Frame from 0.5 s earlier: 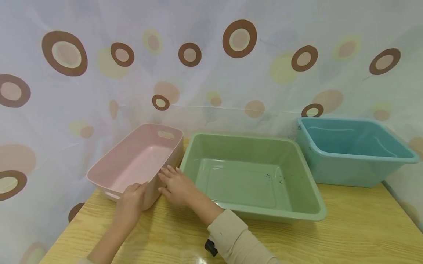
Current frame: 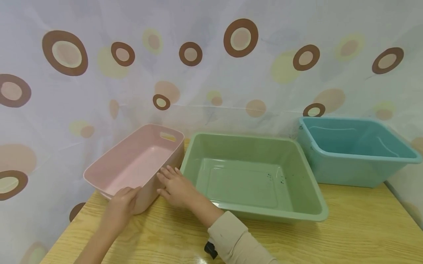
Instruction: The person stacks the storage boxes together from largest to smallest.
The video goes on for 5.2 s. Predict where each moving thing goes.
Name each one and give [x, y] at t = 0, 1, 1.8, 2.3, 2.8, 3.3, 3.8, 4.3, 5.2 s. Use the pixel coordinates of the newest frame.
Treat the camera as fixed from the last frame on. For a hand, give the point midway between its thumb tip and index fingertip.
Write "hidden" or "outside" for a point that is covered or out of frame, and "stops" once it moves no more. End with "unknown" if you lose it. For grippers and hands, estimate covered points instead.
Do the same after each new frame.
pink storage basket: [136, 166] [131, 172] [129, 176] [127, 177] stops
left hand: [146, 190] [130, 200] [125, 205] [121, 209] stops

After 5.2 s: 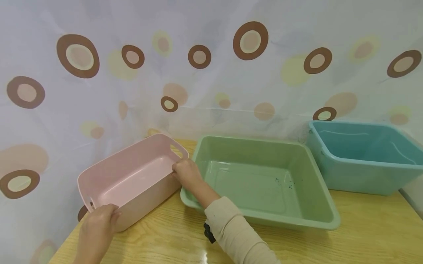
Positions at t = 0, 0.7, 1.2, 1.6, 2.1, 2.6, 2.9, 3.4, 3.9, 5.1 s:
pink storage basket: [134, 180] [128, 175] [124, 165] [130, 156] [142, 153] [158, 150] [166, 147] [175, 147] [185, 149] [225, 153]
left hand: [128, 210] [120, 206] [108, 195] [112, 186] [120, 180] [133, 173] [139, 170] [145, 169] [154, 170] [189, 167]
right hand: [179, 173] [176, 170] [173, 162] [179, 156] [187, 153] [200, 154] [207, 154] [216, 159] [227, 162] [265, 167]

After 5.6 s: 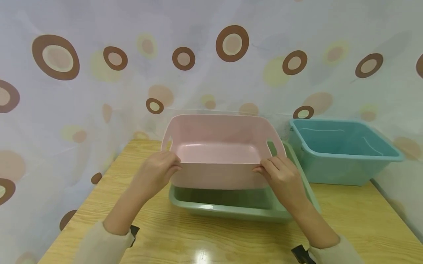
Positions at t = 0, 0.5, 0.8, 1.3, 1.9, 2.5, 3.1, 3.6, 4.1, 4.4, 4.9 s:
pink storage basket: [222, 152] [231, 154] [236, 154] [240, 161] [241, 165] [240, 169] [240, 172] stops
left hand: [186, 165] [196, 167] [200, 169] [205, 174] [207, 179] [209, 181] [209, 184] [209, 184] [210, 185] stops
right hand: [260, 167] [269, 170] [274, 172] [277, 178] [276, 183] [274, 185] [273, 187] [272, 186] [271, 188] [272, 190] [272, 191]

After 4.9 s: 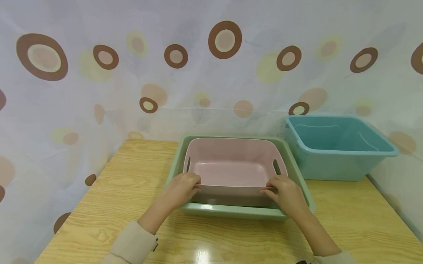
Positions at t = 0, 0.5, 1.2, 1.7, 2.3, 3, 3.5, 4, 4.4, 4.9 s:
left hand: [205, 187] [209, 184] [219, 178] [233, 173] [250, 169] [270, 160] [281, 155] [298, 152] [301, 154] [301, 159]
right hand: [267, 189] [270, 189] [283, 181] [299, 180] [326, 179] [351, 174] [354, 171] [352, 159] [347, 153] [341, 153]

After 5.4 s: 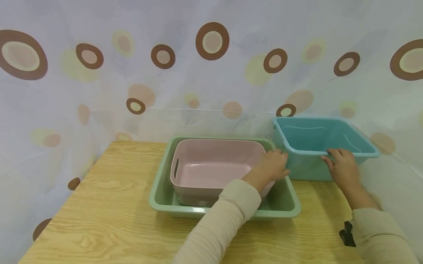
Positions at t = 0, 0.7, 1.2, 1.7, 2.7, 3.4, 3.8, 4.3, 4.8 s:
blue storage box: [323, 148] [322, 150] [324, 151] [325, 153] [326, 157] [329, 159] [329, 160] [330, 161] [332, 163]
left hand: [290, 163] [296, 161] [299, 165] [299, 165] [301, 167] [301, 169] [301, 171] [302, 173] [303, 176]
right hand: [325, 154] [325, 156] [325, 157] [325, 159] [328, 164] [329, 167] [329, 168] [329, 170] [331, 172]

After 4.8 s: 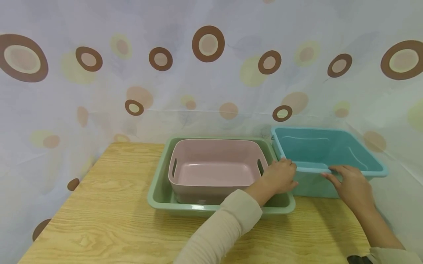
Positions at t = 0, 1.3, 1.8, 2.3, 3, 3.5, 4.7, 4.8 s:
blue storage box: [325, 161] [328, 167] [330, 167] [330, 169] [333, 172] [334, 173] stops
left hand: [298, 174] [300, 179] [300, 180] [300, 182] [302, 187] [302, 189] [311, 184] [312, 184]
right hand: [325, 171] [328, 176] [329, 178] [331, 181] [334, 184] [336, 187] [365, 189] [367, 189]

